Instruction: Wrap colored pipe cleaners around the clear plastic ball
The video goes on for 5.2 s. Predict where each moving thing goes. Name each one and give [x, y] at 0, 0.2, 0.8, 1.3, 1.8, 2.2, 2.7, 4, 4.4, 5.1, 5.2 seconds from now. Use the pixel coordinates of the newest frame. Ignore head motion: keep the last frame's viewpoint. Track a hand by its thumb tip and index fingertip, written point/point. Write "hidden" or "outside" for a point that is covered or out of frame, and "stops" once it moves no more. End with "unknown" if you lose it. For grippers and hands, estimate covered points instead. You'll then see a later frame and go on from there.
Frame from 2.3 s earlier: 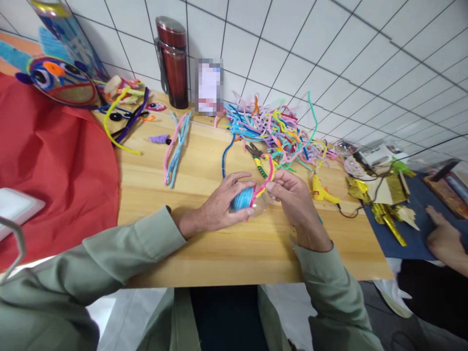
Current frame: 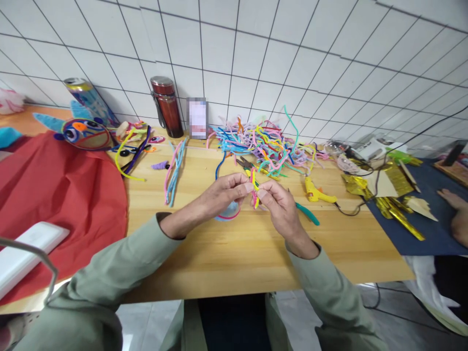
hot pink pipe cleaner: [252, 190] [253, 187] [253, 172] [249, 173] [251, 182] [253, 190] [217, 146] [241, 159] [243, 164] [253, 170] [253, 173]
yellow pipe cleaner: [255, 185] [256, 185] [267, 180] [256, 177] [256, 183] [253, 206] [284, 188] hidden hidden hidden hidden
left hand: [258, 185]/[245, 195] [257, 191]/[249, 194] [244, 176]/[244, 180] [256, 183]/[248, 187] [257, 188]/[245, 201] [259, 187]/[248, 198] [214, 136]/[207, 148] [238, 158]/[230, 170] [240, 164]/[234, 179] [249, 183]/[240, 192] [251, 186]/[239, 196]
right hand: [256, 190]/[256, 198] [258, 190]/[257, 198] [267, 184]/[267, 188] [252, 189]/[254, 189] [251, 190]/[253, 190] [253, 190]/[255, 197] [295, 169]/[300, 178] [254, 153]/[253, 152] [245, 159]/[241, 161] [261, 156]/[255, 162] [257, 156]/[253, 163]

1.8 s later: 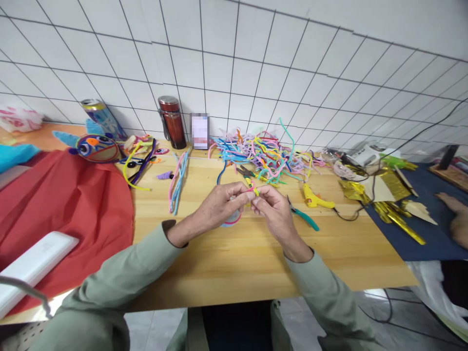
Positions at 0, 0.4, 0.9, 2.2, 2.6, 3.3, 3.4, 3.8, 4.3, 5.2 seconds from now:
hot pink pipe cleaner: [250, 190] [252, 197] [219, 158] [241, 169] [242, 174] [252, 179] [251, 181] [249, 185] [253, 209] [259, 245]
yellow pipe cleaner: [255, 190] [253, 213] [281, 195] hidden hidden hidden hidden hidden hidden hidden
left hand: [256, 195]/[246, 208] [257, 194]/[248, 205] [216, 149]/[210, 160] [238, 169]/[231, 180] [240, 174]/[235, 187] [249, 191]/[240, 199] [250, 193]/[240, 203] [252, 197]/[242, 201] [264, 213]/[248, 226] [275, 235]/[267, 245]
right hand: [250, 198]/[252, 197] [253, 197]/[254, 203] [290, 177]/[296, 185] [252, 163]/[252, 162] [244, 170]/[240, 171] [258, 166]/[254, 171] [255, 167]/[252, 173] [254, 169]/[249, 175] [263, 196]/[253, 203] [274, 228]/[274, 231]

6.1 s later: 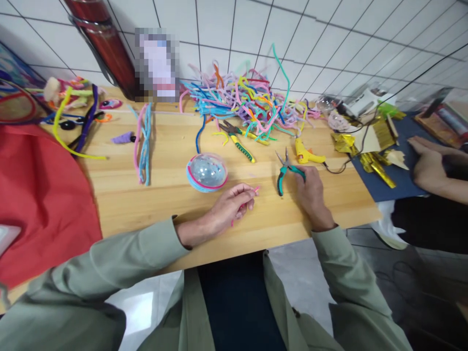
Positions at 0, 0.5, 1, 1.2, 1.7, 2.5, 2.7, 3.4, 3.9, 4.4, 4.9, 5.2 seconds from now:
hot pink pipe cleaner: [245, 202] [256, 190] [255, 194] [256, 194] [251, 192] [268, 188] [268, 187] [261, 180] [263, 182] [266, 182] [253, 203] [253, 199]
teal-handled needle-nose pliers: [285, 170] [295, 181] [271, 191] [268, 195] [279, 186] [282, 192] [280, 192] [273, 193] [273, 192] [276, 192] [304, 163] [305, 165]
left hand: [258, 193]/[254, 197] [269, 189]/[259, 195] [272, 183]/[263, 190] [272, 185]/[261, 194] [265, 182]/[258, 183] [283, 190]/[269, 196] [282, 186]/[266, 193] [266, 177]/[260, 186] [264, 183]/[263, 190] [266, 184]/[263, 193] [266, 187]/[262, 187] [269, 187]/[261, 188]
right hand: [296, 173]/[292, 169] [294, 178]/[290, 180] [286, 190]/[254, 191] [267, 216]/[253, 191] [293, 196]/[265, 185] [293, 194]/[265, 202] [297, 188]/[257, 205] [266, 213]/[261, 190] [267, 210]/[265, 195] [272, 206]/[270, 204] [309, 174]/[291, 172] [302, 180]/[291, 174]

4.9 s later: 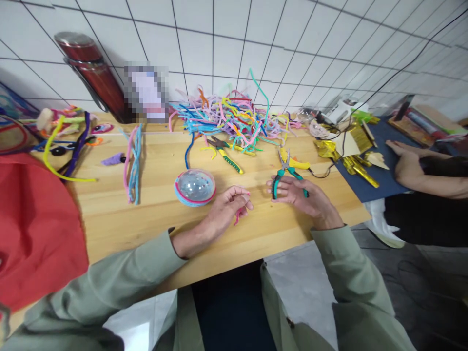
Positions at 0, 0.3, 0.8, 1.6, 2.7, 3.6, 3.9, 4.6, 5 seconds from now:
hot pink pipe cleaner: [241, 214] [241, 209] [247, 198] [251, 197] [244, 194] [239, 190] [245, 190] [247, 196] [248, 198]
teal-handled needle-nose pliers: [286, 172] [287, 174] [275, 179] [257, 193] [266, 189] [260, 198] [265, 199] [259, 205] [259, 208]
left hand: [252, 197]/[249, 197] [254, 197]/[248, 198] [250, 198]/[248, 200] [252, 198]/[250, 199] [243, 197]/[240, 202] [241, 189]/[241, 194] [243, 191]/[241, 197] [244, 197]/[244, 202] [245, 200]/[244, 204]
right hand: [292, 182]/[276, 180] [286, 188]/[276, 182] [264, 190]/[270, 182] [260, 195]/[257, 194] [265, 201]/[272, 180] [270, 201]/[251, 207] [257, 217]/[251, 211] [259, 218]/[251, 198] [261, 216]/[256, 204]

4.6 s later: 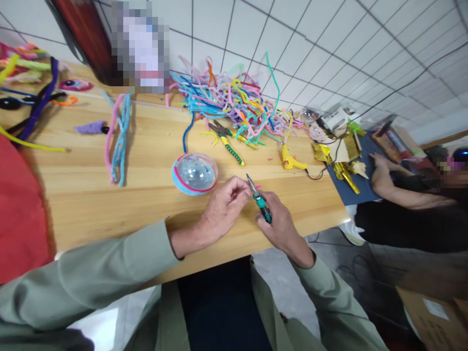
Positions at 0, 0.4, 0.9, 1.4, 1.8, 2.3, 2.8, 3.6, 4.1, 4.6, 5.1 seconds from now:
clear plastic ball wrapped in blue and pink: [195, 174] [195, 174] [195, 174] [195, 174] [195, 174] [195, 174] [195, 174] [195, 174] [195, 174] [216, 179] [218, 183]
hot pink pipe cleaner: [253, 190] [254, 192] [251, 192] [259, 192] [259, 193] [252, 185] [251, 185] [197, 121] [182, 137] [173, 147] [173, 147]
teal-handled needle-nose pliers: [260, 200] [259, 203] [260, 203] [262, 204] [262, 203] [272, 196] [278, 184] [274, 186] stops
short hot pink pipe cleaner piece: hidden hidden hidden hidden hidden hidden hidden [266, 184] [254, 180] [245, 175] [225, 178]
left hand: [251, 191]/[249, 196] [250, 194]/[249, 199] [250, 193]/[250, 198] [253, 193]/[250, 200] [252, 194]/[249, 200] [249, 186]/[245, 193] [246, 188]/[243, 194] [218, 128]/[214, 133] [187, 137]/[178, 135] [228, 189]/[216, 163] [229, 195]/[220, 168]
right hand: [258, 213]/[252, 192] [259, 212]/[255, 199] [260, 210]/[256, 200] [260, 212]/[257, 204] [261, 212]/[258, 208] [265, 206]/[266, 186] [263, 191]/[263, 181] [265, 180]/[270, 181] [252, 178]/[254, 177] [245, 176]/[247, 175] [222, 179]/[223, 181]

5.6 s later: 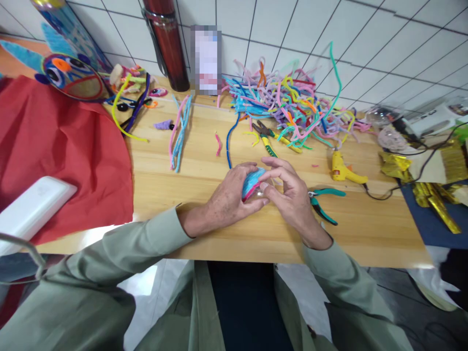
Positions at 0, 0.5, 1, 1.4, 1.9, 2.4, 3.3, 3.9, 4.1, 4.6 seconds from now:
left hand: [266, 201]/[261, 172] [265, 201]/[261, 172] [267, 203]/[265, 174] [268, 204]/[266, 173] [268, 206]/[266, 174] [268, 206]/[266, 174] [258, 192]/[266, 174] [257, 191]/[265, 174] [258, 190]/[266, 175] [254, 185]/[258, 173]
right hand: [261, 184]/[258, 183] [266, 184]/[260, 181] [262, 188]/[258, 187] [267, 181]/[263, 184] [266, 184]/[260, 187] [267, 184]/[260, 188] [266, 187]/[257, 187] [269, 194]/[257, 185] stops

